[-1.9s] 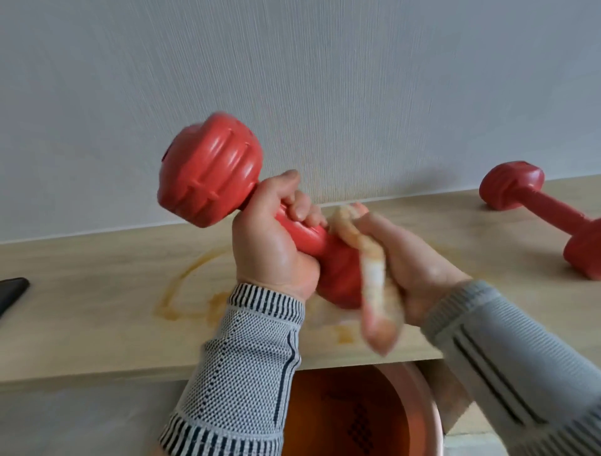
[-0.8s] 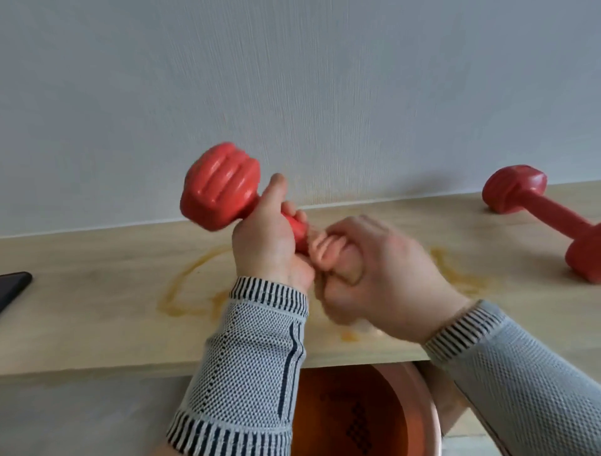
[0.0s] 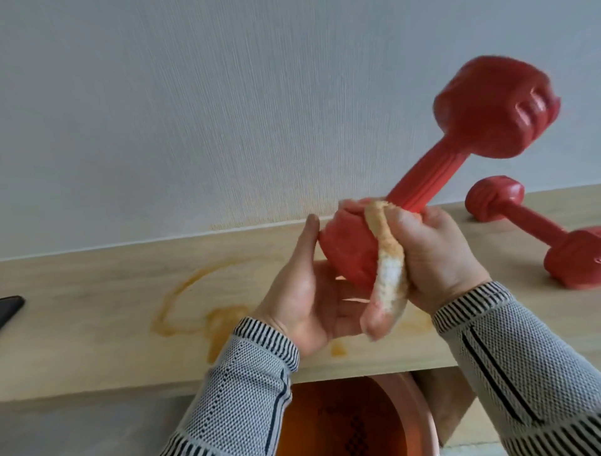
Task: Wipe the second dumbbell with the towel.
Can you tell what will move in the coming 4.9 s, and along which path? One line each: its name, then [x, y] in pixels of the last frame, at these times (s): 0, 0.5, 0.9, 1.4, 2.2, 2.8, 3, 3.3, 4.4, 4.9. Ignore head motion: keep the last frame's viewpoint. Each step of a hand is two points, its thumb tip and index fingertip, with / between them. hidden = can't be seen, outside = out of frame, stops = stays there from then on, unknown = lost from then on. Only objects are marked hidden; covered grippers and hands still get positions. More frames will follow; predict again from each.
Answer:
red dumbbell: [424, 179] [419, 212] [406, 199] [384, 220] [313, 211] [274, 246] [292, 241] [272, 242] [270, 229] [281, 249]
pink and white towel: [387, 268] [383, 266] [371, 265] [406, 234] [423, 248] [332, 245] [401, 290] [321, 256] [368, 284] [389, 265]
left hand: [323, 217]/[389, 268] [382, 243]/[348, 212] [374, 254]/[335, 229] [341, 241]/[362, 262] [229, 181]/[241, 176] [266, 196]/[266, 223] [299, 191]/[290, 218] [279, 200]/[275, 226] [261, 169]/[268, 192] [266, 198]/[262, 223]
right hand: [365, 214]/[348, 211] [372, 211]/[351, 215] [361, 216]/[351, 214] [400, 179]/[385, 186] [418, 176]/[367, 192] [320, 254]/[324, 258] [345, 244]/[344, 247] [316, 275]/[317, 264] [334, 234]/[327, 243] [352, 216]/[336, 232]

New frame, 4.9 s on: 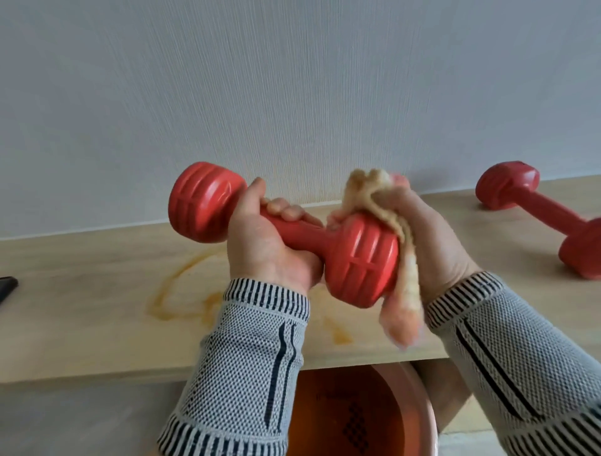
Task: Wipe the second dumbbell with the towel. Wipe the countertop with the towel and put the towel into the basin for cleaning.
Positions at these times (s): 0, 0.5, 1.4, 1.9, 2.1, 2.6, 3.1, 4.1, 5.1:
red dumbbell: [285, 231] [266, 210] [304, 229] [429, 232] [492, 225] [496, 222] [500, 218] stops
pink and white towel: [402, 249] [353, 256] [428, 251] [577, 223] outside outside outside [412, 256] [359, 221]
left hand: [269, 177]/[265, 202] [248, 161]/[252, 182] [305, 185]/[296, 197] [424, 206]/[425, 200] [496, 202]/[490, 203] [509, 201]/[481, 210] [507, 192]/[478, 206] [291, 268]/[278, 256] [218, 264]/[222, 238]
right hand: [363, 196]/[345, 213] [375, 183]/[340, 201] [363, 206]/[350, 223] outside/[599, 141] outside outside outside [376, 251]/[401, 227] [329, 235]/[337, 216]

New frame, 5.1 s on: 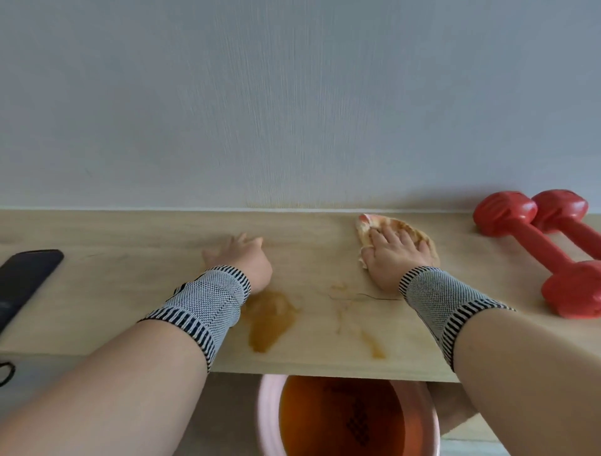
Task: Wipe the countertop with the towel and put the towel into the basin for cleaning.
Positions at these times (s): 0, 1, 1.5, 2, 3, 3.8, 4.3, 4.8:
pink and white towel: [394, 235] [202, 226] [252, 305] [445, 300] [417, 293] [394, 454] [333, 443] [333, 445]
left hand: [255, 261]/[258, 235] [161, 256]/[171, 238] [207, 305]/[211, 303] [290, 316]/[289, 283] [319, 324]/[313, 301] [358, 407]/[360, 400] [301, 417]/[294, 421] [331, 415]/[340, 427]
right hand: [364, 246]/[371, 227] [183, 246]/[179, 228] [207, 350]/[202, 312] [445, 313]/[446, 297] [382, 320]/[390, 286] [391, 433]/[392, 446] [356, 411]/[360, 410] [326, 411]/[323, 429]

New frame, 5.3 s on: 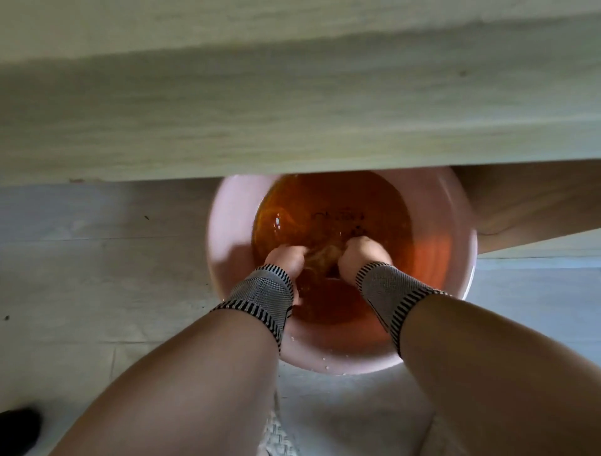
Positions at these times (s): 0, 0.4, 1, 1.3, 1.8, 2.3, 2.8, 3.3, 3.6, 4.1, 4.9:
pink and white towel: [321, 263] [323, 262] [327, 268] [316, 271] [329, 259] [326, 268] [328, 273] [347, 248] [367, 254] [367, 242] [353, 253]
left hand: [313, 249]/[307, 255] [305, 243]/[302, 254] [320, 251]/[307, 259] [317, 242]/[330, 248] [340, 242]/[337, 260] [315, 248]/[310, 253] [311, 246]/[308, 253] [340, 256]/[349, 245] [370, 257]/[355, 226] [387, 281]/[394, 265] [353, 210]/[370, 172]
right hand: [345, 255]/[348, 254] [339, 254]/[349, 261] [345, 275]/[349, 266] [316, 230]/[313, 258] [343, 257]/[348, 249] [344, 268]/[352, 256] [348, 261]/[360, 253] [369, 244]/[358, 235] [360, 234]/[366, 251] [364, 242]/[357, 171] [354, 234]/[356, 221]

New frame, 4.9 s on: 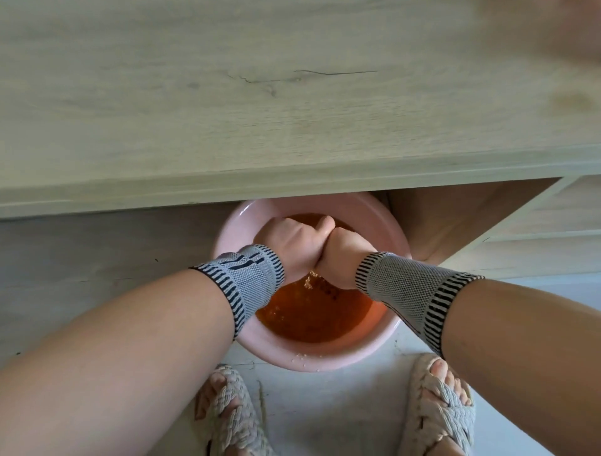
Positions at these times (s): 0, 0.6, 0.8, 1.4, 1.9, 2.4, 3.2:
pink and white towel: [316, 268] [315, 255] [308, 260] [315, 294] [300, 293] [364, 279] [410, 290]
left hand: [314, 237]/[325, 213] [314, 269]/[305, 245] [314, 248]/[304, 258] [330, 217]/[330, 241] [315, 248]/[320, 263] [320, 223]/[351, 261] [389, 291]/[388, 275]
right hand: [316, 254]/[318, 246] [320, 259]/[314, 251] [327, 237]/[320, 229] [315, 239]/[301, 252] [330, 279]/[326, 257] [396, 241]/[384, 248] [434, 287]/[435, 289]

